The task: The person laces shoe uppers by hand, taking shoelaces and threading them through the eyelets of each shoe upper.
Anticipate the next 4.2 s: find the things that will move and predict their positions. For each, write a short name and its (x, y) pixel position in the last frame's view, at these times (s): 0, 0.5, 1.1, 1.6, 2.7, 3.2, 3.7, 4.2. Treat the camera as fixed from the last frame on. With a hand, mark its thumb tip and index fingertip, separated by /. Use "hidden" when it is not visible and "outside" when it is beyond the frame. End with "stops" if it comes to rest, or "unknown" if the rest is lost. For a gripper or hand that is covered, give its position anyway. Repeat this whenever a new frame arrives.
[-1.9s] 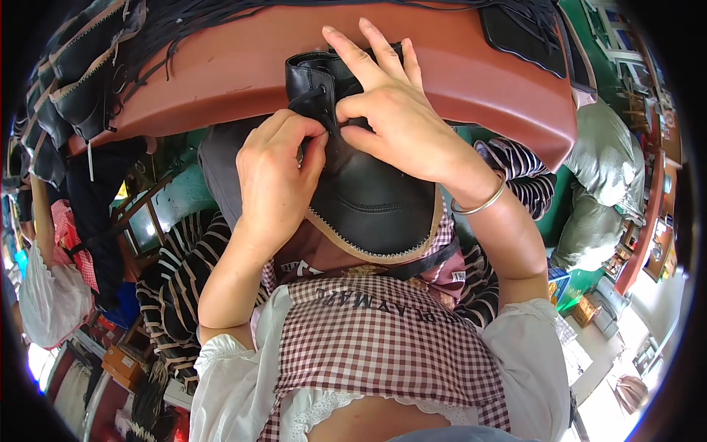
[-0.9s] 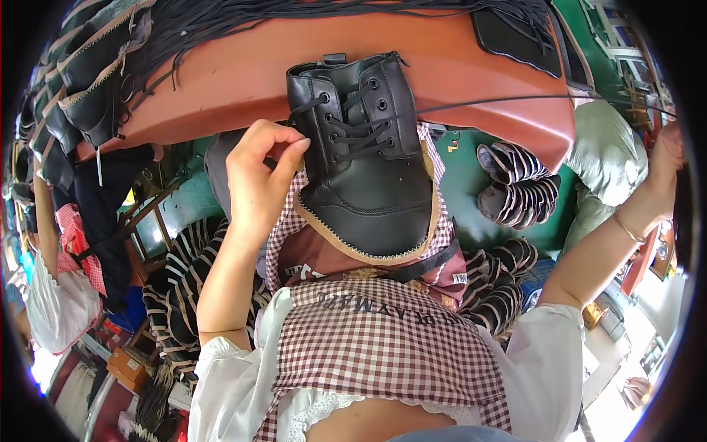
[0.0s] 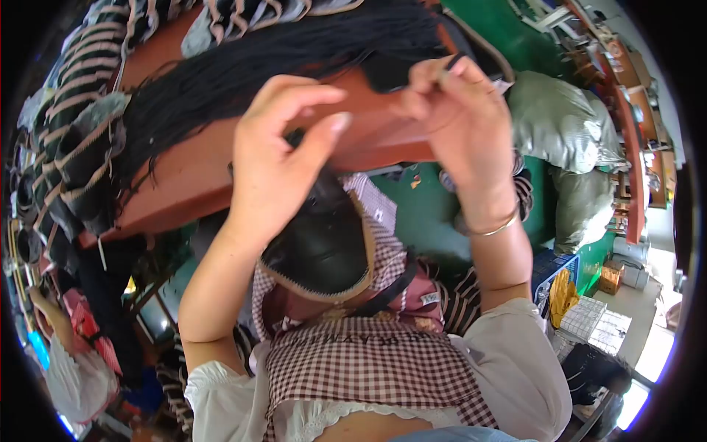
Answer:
black leather shoe upper: (315, 221) (306, 215) (312, 216) (299, 214) (283, 223) (287, 217) (263, 216) (278, 221)
black shoelace: (381, 138) (307, 184) (305, 181) (269, 198) (254, 185) (268, 172) (261, 127) (260, 182)
left hand: (334, 123)/(336, 105) (280, 175)/(278, 166) (282, 180)/(282, 173) (128, 264)/(127, 261) (247, 192)/(244, 188) (253, 192)/(246, 187) (251, 155)/(255, 137) (253, 167)/(252, 158)
right hand: (439, 83)/(446, 86) (319, 177)/(321, 172) (312, 175)/(316, 166) (293, 167)/(297, 161) unknown

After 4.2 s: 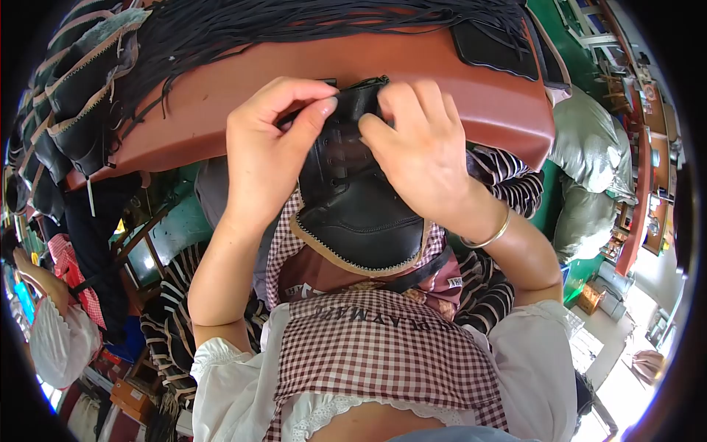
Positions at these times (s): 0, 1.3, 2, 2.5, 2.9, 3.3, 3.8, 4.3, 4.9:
black leather shoe upper: (353, 182) (362, 174) (265, 224) hidden (102, 41) stops
black shoelace: (337, 127) (390, 107) (252, 267) hidden hidden hidden hidden hidden hidden
black leather shoe upper: hidden hidden outside outside outside outside hidden (343, 154) (362, 170)
left hand: (331, 105)/(332, 94) (309, 110)/(303, 99) (268, 84)/(286, 92) unknown
right hand: (377, 141)/(382, 132) (485, 80)/(486, 80) (332, 269)/(336, 272) (381, 70)/(368, 23) (387, 73)/(382, 39) (382, 78)/(377, 46) (386, 74)/(383, 47) (403, 102)/(389, 97) (374, 133)/(365, 121)

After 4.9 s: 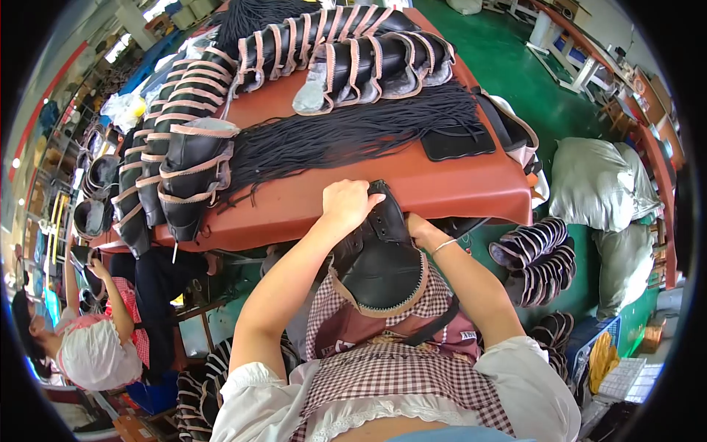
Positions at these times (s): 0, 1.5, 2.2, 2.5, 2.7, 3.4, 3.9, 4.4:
black shoelace: hidden (357, 227) (409, 246) (390, 233) (388, 235) (386, 235) (386, 233) (397, 233)
left hand: (383, 197)/(361, 197) (281, 239)/(284, 231) (325, 283)/(325, 274) (369, 237)/(369, 232) (376, 240)/(376, 235) (374, 241)/(376, 237) (371, 237)/(372, 235) (347, 193)/(362, 172)
right hand: (388, 226)/(383, 220) (430, 214)/(428, 211) (445, 202)/(447, 201) (395, 234)/(395, 229) (395, 235)/(396, 231) (393, 236)/(397, 232) (394, 235)/(393, 230) (423, 262)/(420, 256)

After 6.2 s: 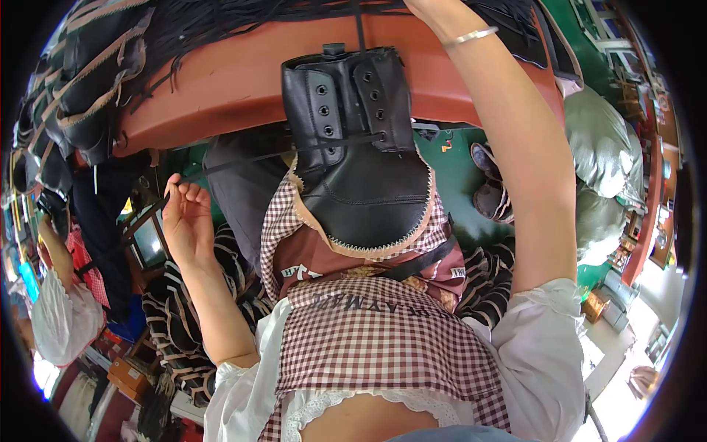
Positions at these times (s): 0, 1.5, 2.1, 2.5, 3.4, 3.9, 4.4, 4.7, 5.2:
black leather shoe upper: (356, 157) (346, 168) (349, 173) (362, 165) (362, 155) (361, 158) (361, 158) (375, 158) (376, 163)
black shoelace: (337, 141) (323, 163) (330, 151) (407, 106) (377, 125) (364, 138) (364, 138) (389, 126) (381, 121)
left hand: (170, 187)/(176, 173) (306, 162)/(301, 157) (317, 154)/(312, 150) (326, 169)/(311, 142) (351, 47)/(358, 35) (184, 174)/(180, 173) (295, 138)/(295, 127) (360, 119)/(362, 116) (363, 126)/(366, 121)
right hand: outside (341, 156)/(344, 150) (341, 154)/(345, 150) (587, 41)/(591, 40) (400, 124)/(407, 116) (531, 113)/(531, 106) (524, 105)/(526, 100) (403, 124)/(405, 117) (398, 122)/(402, 119)

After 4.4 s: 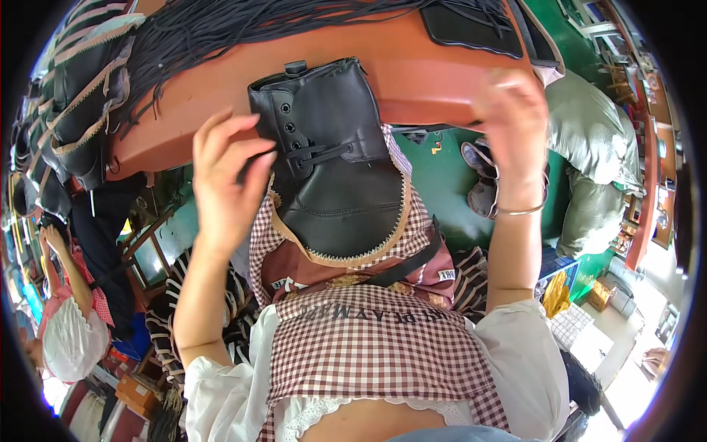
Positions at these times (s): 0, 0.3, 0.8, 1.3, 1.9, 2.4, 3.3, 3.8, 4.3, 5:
black leather shoe upper: (331, 168) (344, 169) (344, 174) (329, 171) (313, 177) (313, 178) (356, 180) (342, 162) (342, 163) (323, 172)
black shoelace: (326, 151) (354, 136) (345, 132) (286, 156) (283, 140) (289, 141) (430, 62) (340, 126) (340, 122) (267, 140)
left hand: (265, 156)/(263, 146) (326, 132)/(326, 129) (329, 138)/(330, 133) (211, 234)/(213, 214) (258, 147)/(257, 131) (276, 139)/(272, 134) (411, 87)/(407, 73) (315, 101)/(318, 85) (318, 100)/(322, 93) (220, 173)/(222, 148)
right hand: (488, 98)/(489, 92) (367, 132)/(368, 125) (361, 131)/(364, 128) (366, 130)/(367, 119) (306, 131)/(305, 126) (305, 129)/(307, 127) (435, 60)/(437, 53) (355, 95)/(358, 90) (347, 95)/(350, 91) (292, 115)/(287, 100)

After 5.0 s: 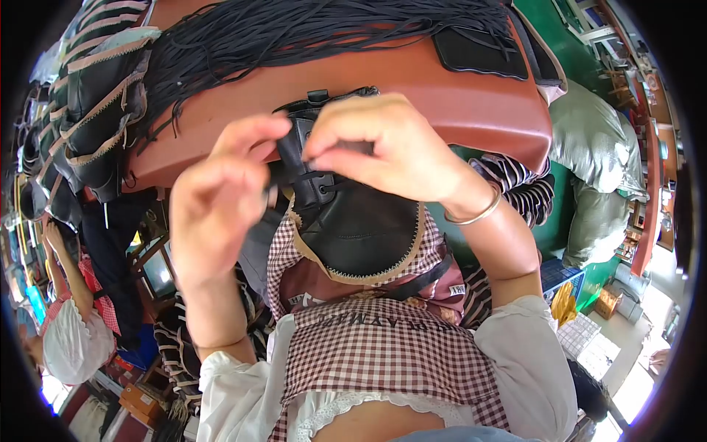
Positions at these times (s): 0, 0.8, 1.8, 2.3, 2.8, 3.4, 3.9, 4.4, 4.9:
black shoelace: (304, 171) (299, 150) (334, 158) (279, 184) (304, 170) (310, 170) (376, 148) (389, 172) (358, 148)
left hand: (262, 202)/(262, 178) (299, 161)/(289, 138) (305, 184)/(297, 174) (137, 217)/(134, 210) (294, 191)/(291, 186) (305, 188)/(302, 182) (308, 192)/(295, 177) (329, 134)/(334, 118) (339, 149)/(344, 139)
right hand: (324, 147)/(319, 132) (312, 145)/(313, 144) (370, 121)/(372, 109) (331, 153)/(325, 153) (328, 172)/(338, 173) (326, 172)/(331, 171) unknown

